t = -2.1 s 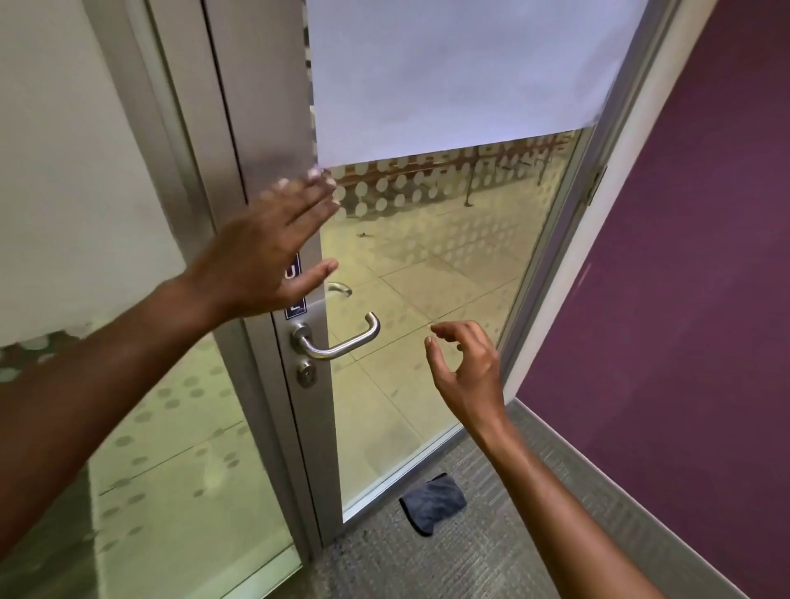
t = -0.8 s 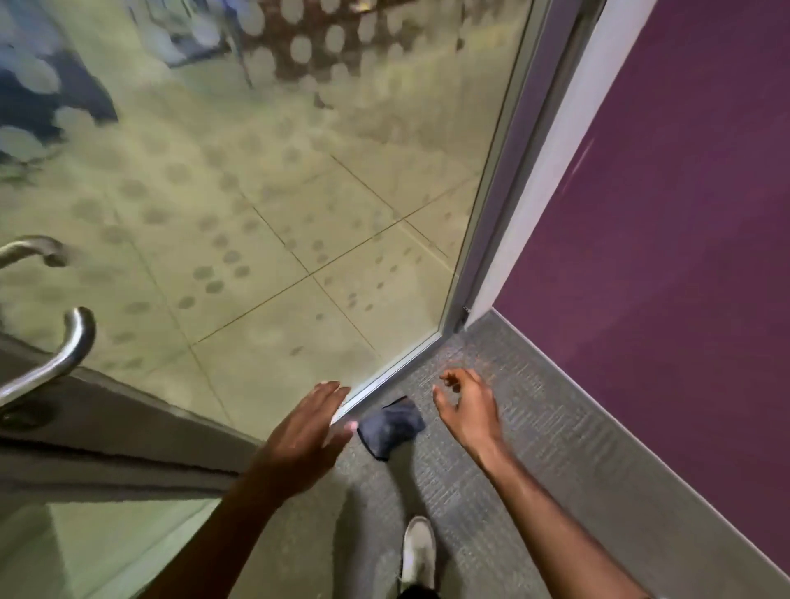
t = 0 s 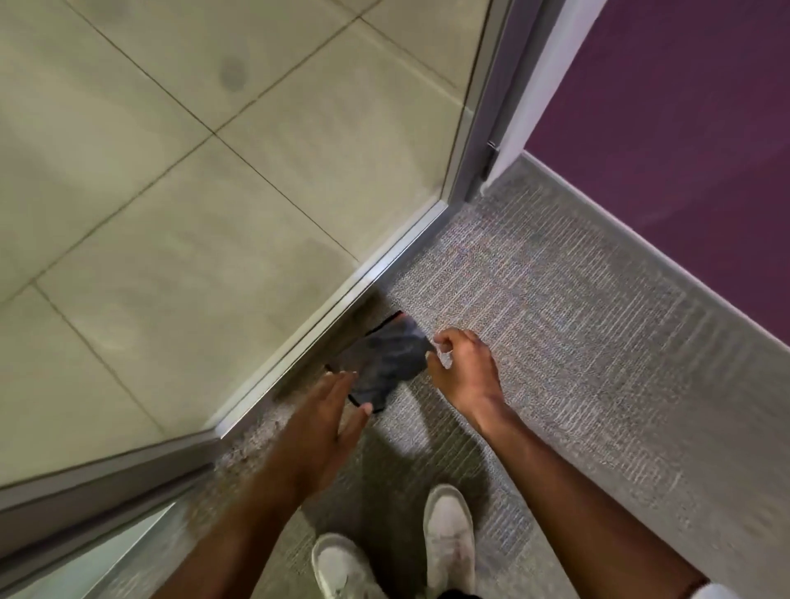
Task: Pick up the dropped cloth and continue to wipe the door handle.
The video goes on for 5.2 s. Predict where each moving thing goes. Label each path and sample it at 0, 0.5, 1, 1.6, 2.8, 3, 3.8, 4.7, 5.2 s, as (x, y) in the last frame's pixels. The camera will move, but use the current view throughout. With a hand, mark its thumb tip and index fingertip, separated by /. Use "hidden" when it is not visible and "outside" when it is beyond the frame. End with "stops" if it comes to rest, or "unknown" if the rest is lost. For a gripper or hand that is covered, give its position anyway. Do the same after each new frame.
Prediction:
gray cleaning cloth: (383, 359) (379, 362) (381, 361) (480, 387) hidden hidden hidden hidden hidden
left hand: (374, 407)/(357, 367) (355, 405)/(348, 383) (345, 406)/(340, 384) (400, 424)/(409, 403) unknown
right hand: (432, 351)/(436, 342) (418, 347)/(426, 339) (411, 350)/(414, 355) (535, 400)/(521, 391) unknown

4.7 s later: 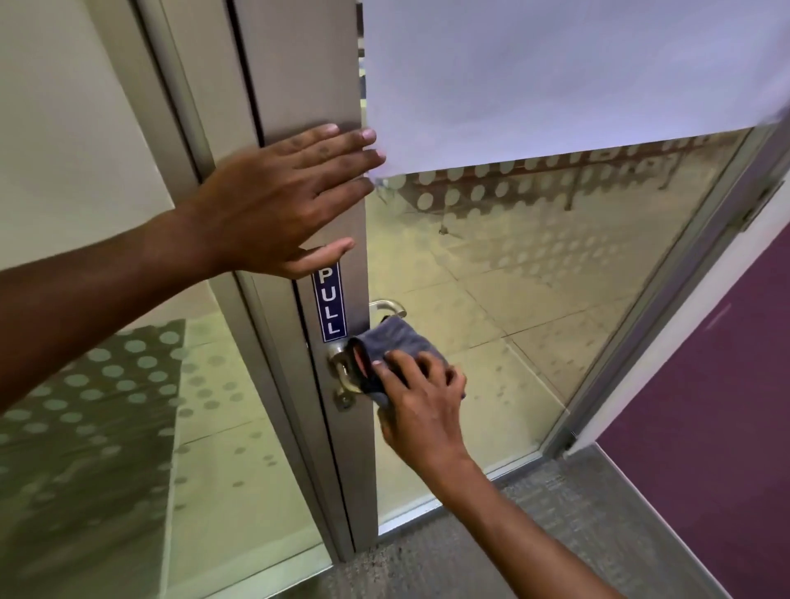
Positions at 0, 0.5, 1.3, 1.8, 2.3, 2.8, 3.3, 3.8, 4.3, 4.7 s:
gray cleaning cloth: (395, 351) (364, 361) (425, 350) (411, 379) (339, 375) (416, 347) (319, 282) (330, 338) (463, 333) (558, 423)
left hand: (356, 228)/(367, 157) (358, 229)/(366, 157) (360, 226)/(368, 153) (358, 228)/(366, 154) (355, 229)/(362, 154) (354, 224)/(359, 162) (339, 184)/(372, 144) (344, 193)/(371, 139) (377, 311)/(348, 235) (451, 491)/(391, 408)
right hand: (383, 413)/(381, 367) (327, 426)/(349, 365) (409, 365)/(426, 337) (407, 365)/(437, 372) (342, 368)/(342, 361) (418, 314)/(399, 317) (320, 335)/(319, 271) (339, 387)/(324, 346) (473, 328)/(458, 315) (595, 411)/(515, 394)

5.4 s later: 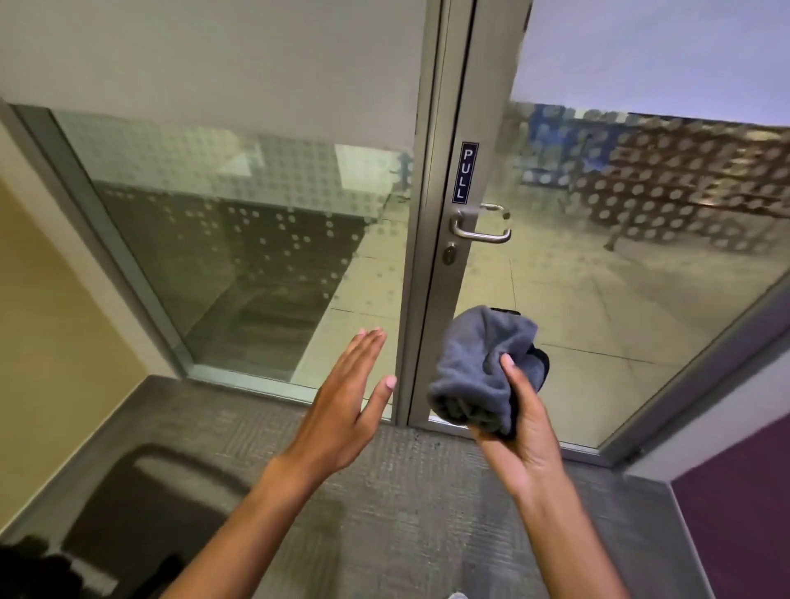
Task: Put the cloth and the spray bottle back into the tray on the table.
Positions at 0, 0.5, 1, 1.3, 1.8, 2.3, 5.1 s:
gray cleaning cloth: (484, 368) (520, 492) outside hidden outside outside hidden
left hand: (393, 377)/(384, 330) (391, 490)/(362, 423) outside outside outside outside outside
right hand: (495, 360)/(470, 351) (506, 439)/(475, 414) outside outside outside outside unknown

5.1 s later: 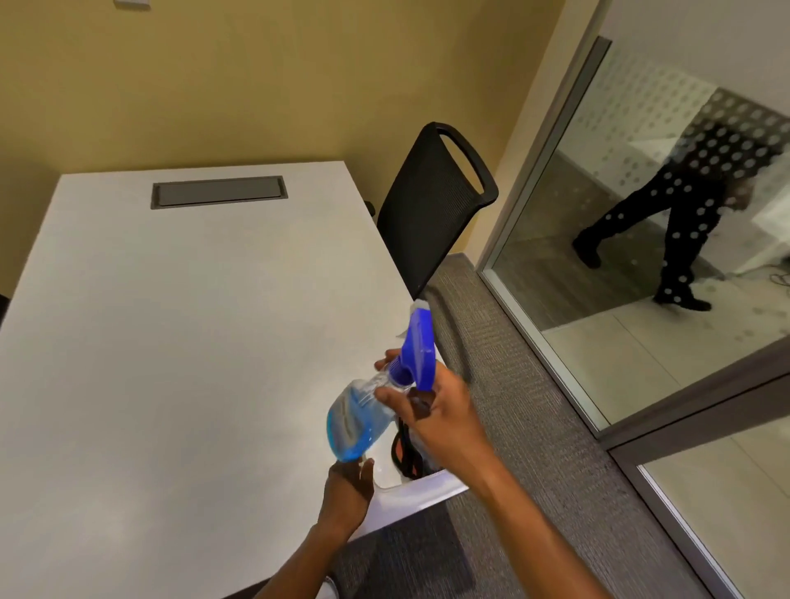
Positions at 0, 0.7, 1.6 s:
blue spray bottle: (377, 398) (399, 418) (387, 428)
left hand: (370, 461)/(366, 464) (373, 457)/(360, 429) (376, 458)/(364, 434)
right hand: (378, 392)/(386, 358) (399, 406)/(404, 379) (382, 424)/(395, 395)

